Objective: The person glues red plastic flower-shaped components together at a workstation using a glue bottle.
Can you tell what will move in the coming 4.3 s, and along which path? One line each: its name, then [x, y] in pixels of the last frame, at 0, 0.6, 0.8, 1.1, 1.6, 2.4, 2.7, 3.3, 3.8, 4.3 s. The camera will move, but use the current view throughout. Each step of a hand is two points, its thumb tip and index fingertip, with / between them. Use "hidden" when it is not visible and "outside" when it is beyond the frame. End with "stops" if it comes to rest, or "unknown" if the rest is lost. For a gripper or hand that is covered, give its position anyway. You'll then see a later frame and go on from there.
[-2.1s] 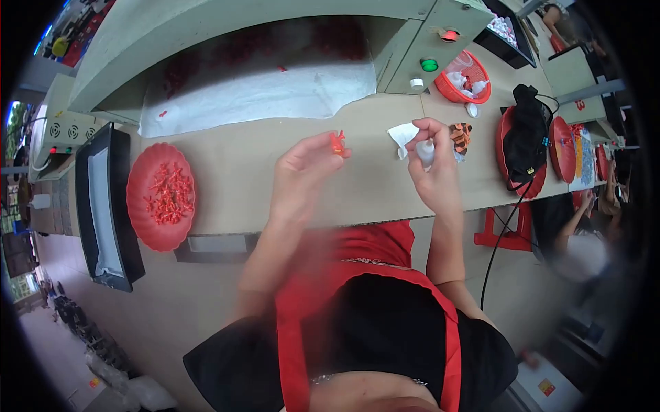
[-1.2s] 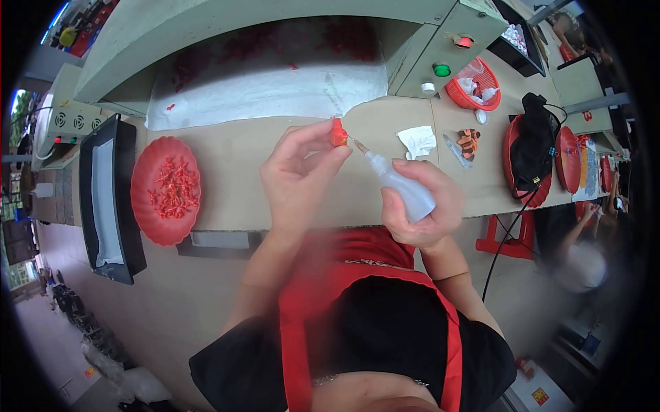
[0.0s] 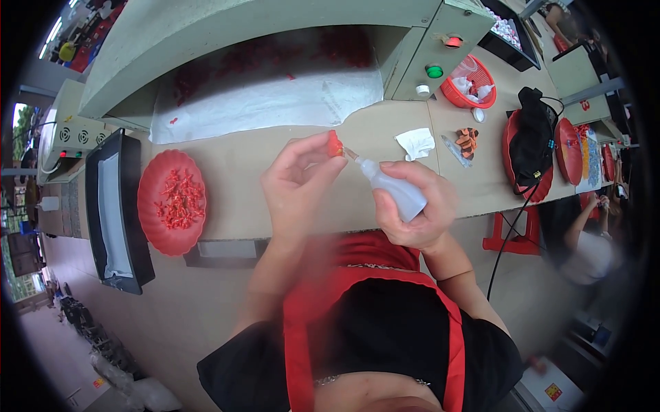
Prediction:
translucent glue bottle: [395, 190] [393, 192] [393, 193] [394, 191] [394, 191] [393, 193] [396, 191] [390, 192] [373, 183] [255, 132]
red plastic figure body: [334, 143] [334, 144] [334, 144] [334, 145] [334, 144] [334, 146] [333, 147] [332, 147] [315, 147] [248, 177]
right hand: [378, 188]/[392, 166] [376, 190]/[389, 168] [377, 191]/[390, 169] [378, 189]/[391, 167] [378, 189]/[391, 167] [378, 190]/[390, 170] [380, 188]/[391, 167] [376, 190]/[386, 169] [361, 183]/[364, 161] [249, 142]/[251, 133]

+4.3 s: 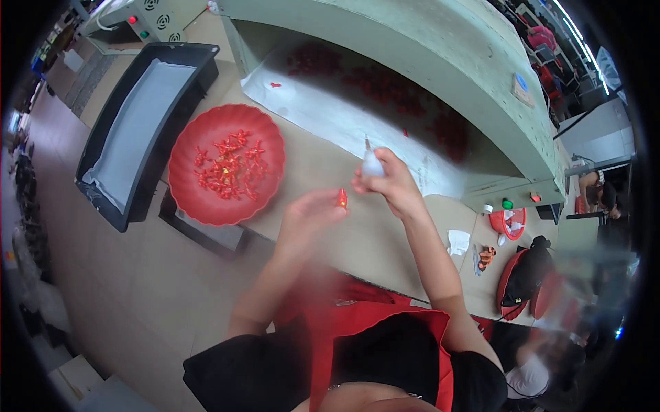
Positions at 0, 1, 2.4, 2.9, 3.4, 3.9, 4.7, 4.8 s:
translucent glue bottle: [372, 165] [309, 93] [441, 247] [456, 253] [462, 254] [459, 260] [455, 254] [453, 254]
red plastic figure body: [342, 199] [306, 207] [402, 222] [427, 229] [431, 236] [430, 240] [430, 248] [430, 248]
small red plastic arm piece: [275, 84] [275, 84] [425, 232] [450, 240] [456, 248] [454, 253] [448, 261] [447, 261]
left hand: [339, 213]/[340, 194] [299, 219]/[301, 200] [398, 233]/[403, 213] [419, 236]/[430, 221] [423, 242]/[433, 227] [422, 247]/[433, 233] [424, 259]/[436, 242] [423, 260]/[436, 243]
right hand: [363, 170]/[366, 162] [302, 100]/[308, 92] [415, 240]/[422, 231] [431, 247]/[441, 240] [436, 251]/[443, 245] [435, 256]/[444, 252] [427, 272]/[439, 260] [426, 271]/[439, 259]

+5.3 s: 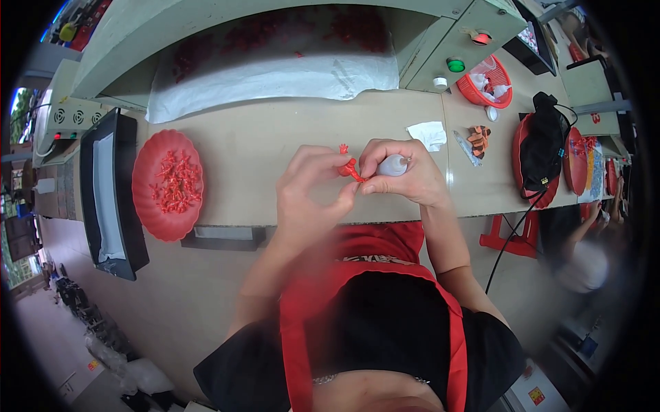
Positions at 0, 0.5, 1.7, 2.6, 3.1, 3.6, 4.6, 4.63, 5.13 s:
translucent glue bottle: [392, 165] [395, 164] [432, 148] [415, 158] [432, 140] stops
white tissue: [428, 134] [428, 134] [401, 139] [371, 170] [414, 123] stops
red plastic figure body: [348, 168] [346, 167] [332, 159] [352, 190] [326, 169] [325, 165] [327, 154] [327, 154] [328, 143]
small red plastic arm piece: [358, 177] [356, 177] [316, 157] [310, 162] [307, 166] [306, 163] [308, 155] [308, 154] [312, 141]
left hand: [349, 183]/[347, 158] [347, 183]/[345, 158] [303, 162]/[332, 147] [333, 190]/[362, 175] [295, 174]/[325, 157] [295, 171]/[320, 155] [301, 160]/[326, 144] [301, 160]/[326, 144] [303, 148]/[324, 134]
right hand: [363, 196]/[370, 176] [364, 186]/[370, 175] [414, 148]/[416, 144] [385, 170]/[384, 158] [416, 135]/[420, 129] stops

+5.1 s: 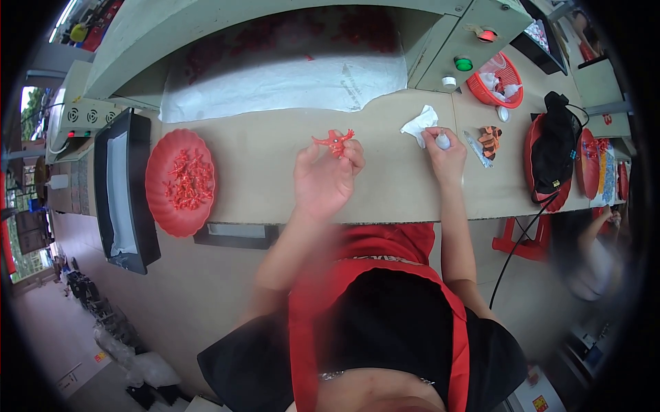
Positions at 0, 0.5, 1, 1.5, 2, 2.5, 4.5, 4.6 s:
translucent glue bottle: [442, 141] [429, 155] [417, 145] [422, 172] [426, 164] [427, 166] [415, 174] [413, 175]
red plastic figure body: [336, 143] [364, 153] [371, 156] [365, 154] [372, 155] [372, 153] [364, 156] [361, 155]
small red plastic arm piece: [320, 141] [352, 146] [361, 149] [380, 161] [389, 157] [390, 157] [378, 163] [375, 162]
left hand: [311, 147]/[332, 134] [341, 146]/[364, 145] [351, 149]/[370, 150] [368, 166]/[363, 145] [367, 164]/[369, 146] [370, 162]/[364, 143] [357, 160]/[368, 151] [356, 161]/[367, 152]
right hand: [426, 133]/[429, 132] [401, 153]/[399, 136] [390, 149]/[382, 133] [391, 168]/[388, 156] [394, 162]/[393, 154] [396, 163]/[397, 151] [382, 168]/[385, 161] [380, 168]/[383, 161]

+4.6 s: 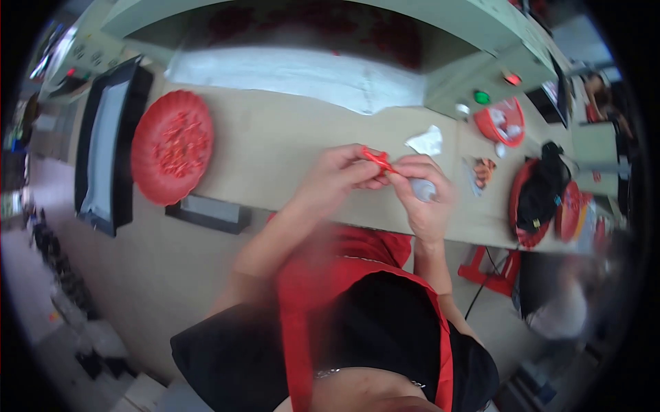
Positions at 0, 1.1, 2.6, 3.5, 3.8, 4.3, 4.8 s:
translucent glue bottle: [423, 190] [425, 194] [463, 181] [446, 221] stops
left hand: [372, 162]/[383, 157] [308, 17]/[296, 13] [389, 154]/[403, 148] [390, 164]/[399, 142] stops
right hand: [393, 176]/[399, 170] [403, 185]/[407, 180] [450, 190]/[465, 167] [430, 221]/[450, 198] stops

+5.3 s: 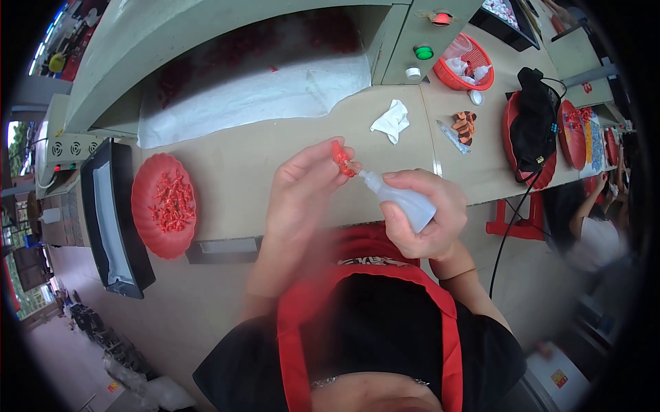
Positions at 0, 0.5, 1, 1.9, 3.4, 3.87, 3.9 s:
translucent glue bottle: [403, 201] [404, 200] [401, 199] [302, 45] [383, 148] [376, 170] [375, 170]
red plastic figure body: [342, 160] [343, 161] [339, 160] [268, 157] [321, 162] stops
left hand: [329, 164]/[338, 139] [329, 166]/[338, 141] [329, 166]/[334, 141] [259, 166]/[265, 149] [307, 167]/[316, 147] stops
right hand: [387, 202]/[396, 177] [390, 200]/[398, 175] [387, 200]/[391, 176] [302, 50]/[300, 42] [345, 162]/[343, 153] [343, 168]/[340, 159] [343, 168]/[340, 160]

